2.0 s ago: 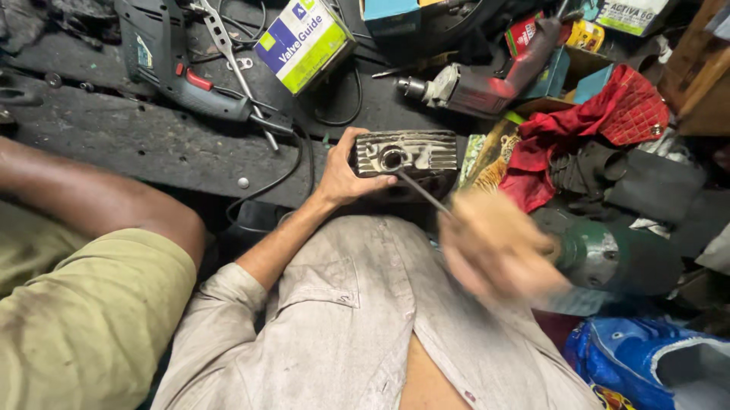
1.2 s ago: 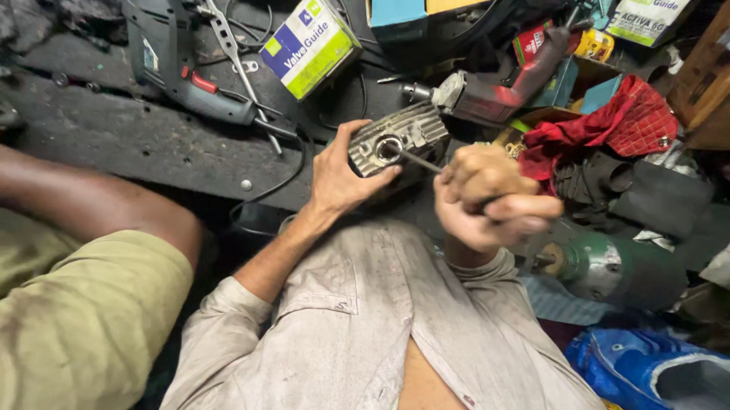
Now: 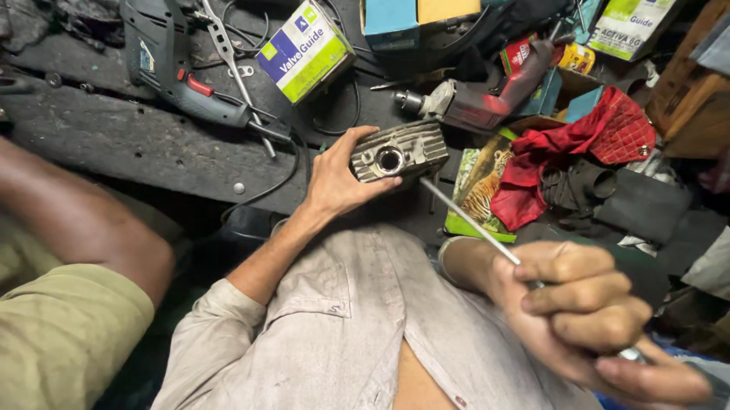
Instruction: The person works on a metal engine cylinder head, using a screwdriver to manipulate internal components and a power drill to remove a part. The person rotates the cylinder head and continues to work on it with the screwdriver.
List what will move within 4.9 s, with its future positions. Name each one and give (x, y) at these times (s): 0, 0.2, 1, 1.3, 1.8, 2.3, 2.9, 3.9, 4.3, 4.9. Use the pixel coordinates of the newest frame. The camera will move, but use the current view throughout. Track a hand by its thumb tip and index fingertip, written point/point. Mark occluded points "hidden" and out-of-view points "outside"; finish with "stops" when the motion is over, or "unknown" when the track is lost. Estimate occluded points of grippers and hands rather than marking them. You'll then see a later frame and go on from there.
finned metal cylinder head: (400, 154) (401, 160) (414, 150) (416, 153) (416, 155) (418, 148) (400, 213) (399, 197) (399, 195) (396, 203)
long screwdriver: (508, 255) (428, 191) (475, 200) (455, 183) (529, 243) (447, 185) (430, 239) (441, 214) (447, 212) (465, 221)
left hand: (397, 181)/(374, 130) (402, 186)/(381, 132) (412, 193)/(402, 120) (411, 198)/(408, 124) (411, 200)/(410, 128) (421, 204)/(400, 117) (384, 248)/(439, 170) (389, 203)/(397, 155) (381, 204)/(395, 154) (377, 219)/(400, 163)
right hand: (569, 322)/(539, 284) (519, 272)/(486, 246) (559, 300)/(532, 274) (566, 316)/(541, 280) (604, 328)/(568, 284) (521, 281)/(495, 250) (481, 308)/(461, 286) (573, 325)/(528, 293) (585, 305)/(523, 282) (568, 293)/(518, 272)

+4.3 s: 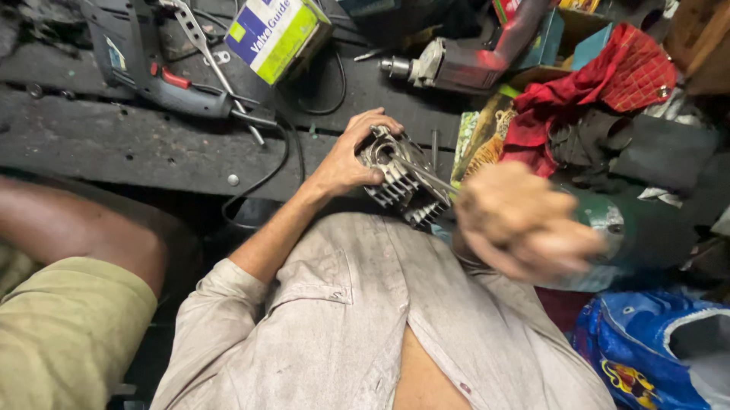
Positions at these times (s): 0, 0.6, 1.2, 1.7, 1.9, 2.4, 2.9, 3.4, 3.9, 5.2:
finned metal cylinder head: (401, 177) (400, 185) (401, 181) (403, 185) (403, 183) (402, 186) (397, 175) (385, 144) (377, 137) (398, 146)
long screwdriver: (451, 190) (472, 197) (458, 191) (443, 192) (496, 197) (483, 204) (524, 172) (484, 113) (390, 52) (354, 24)
left hand: (384, 188)/(394, 135) (381, 203)/(400, 144) (387, 200)/(401, 143) (394, 204)/(404, 146) (392, 205)/(405, 146) (394, 203)/(406, 146) (392, 192)/(394, 136) (378, 211)/(376, 147) (365, 192)/(376, 140) (388, 188)/(378, 128)
right hand: (605, 275)/(537, 255) (586, 262)/(531, 245) (603, 270)/(543, 252) (614, 288)/(560, 263) (627, 277)/(587, 263) (561, 239)/(541, 234) (633, 206)/(595, 189) (558, 136)/(532, 154) outside/(414, 26) (358, 28)/(370, 15)

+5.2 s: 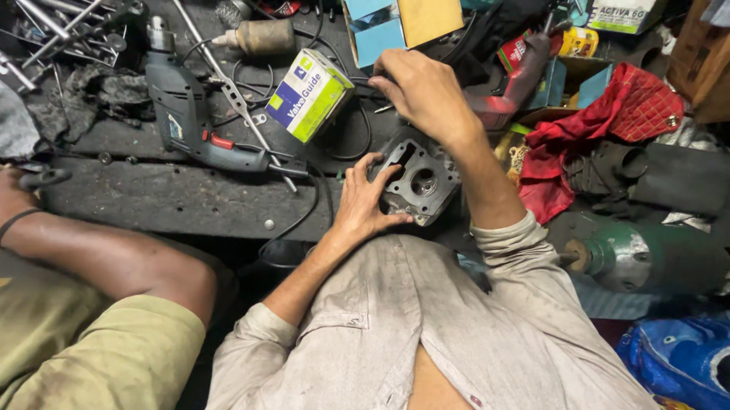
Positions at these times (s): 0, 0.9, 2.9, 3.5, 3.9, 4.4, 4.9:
gray power drill with red trigger: (193, 129) (193, 129) (280, 167) (275, 160) (275, 168) (257, 171) (270, 156)
round wire brush drill attachment: hidden hidden hidden (188, 42) (197, 90) (189, 118) (181, 126)
left hand: (409, 221)/(397, 166) (407, 220)/(398, 168) (261, 127)/(258, 139) (264, 111)/(259, 120) (264, 109)/(257, 107) (231, 110)/(241, 131) (227, 113)/(236, 141)
right hand: (373, 82)/(384, 70) (371, 99)/(382, 81) unknown

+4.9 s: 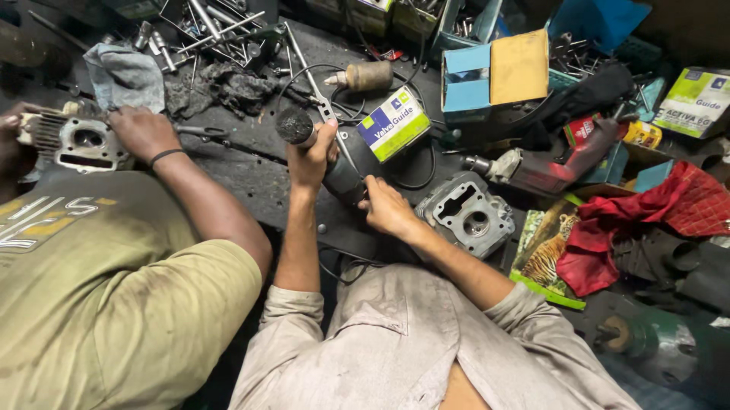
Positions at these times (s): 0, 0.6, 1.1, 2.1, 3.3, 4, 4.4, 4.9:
round wire brush drill attachment: (294, 125) (297, 124) (296, 124) (301, 121) (305, 119) (314, 115) (319, 111) (323, 107)
left hand: (332, 124)/(330, 147) (336, 123)/(332, 143) (332, 120)/(328, 137) (338, 119)/(331, 140) (337, 118)/(339, 133) (282, 66)/(274, 60) (291, 74)/(271, 65) (295, 88)/(304, 92)
right hand: (366, 207)/(368, 188) (365, 203)/(369, 185) (345, 210)/(366, 175) (355, 207)/(365, 182) (349, 203)/(361, 164) (344, 197)/(358, 153) stops

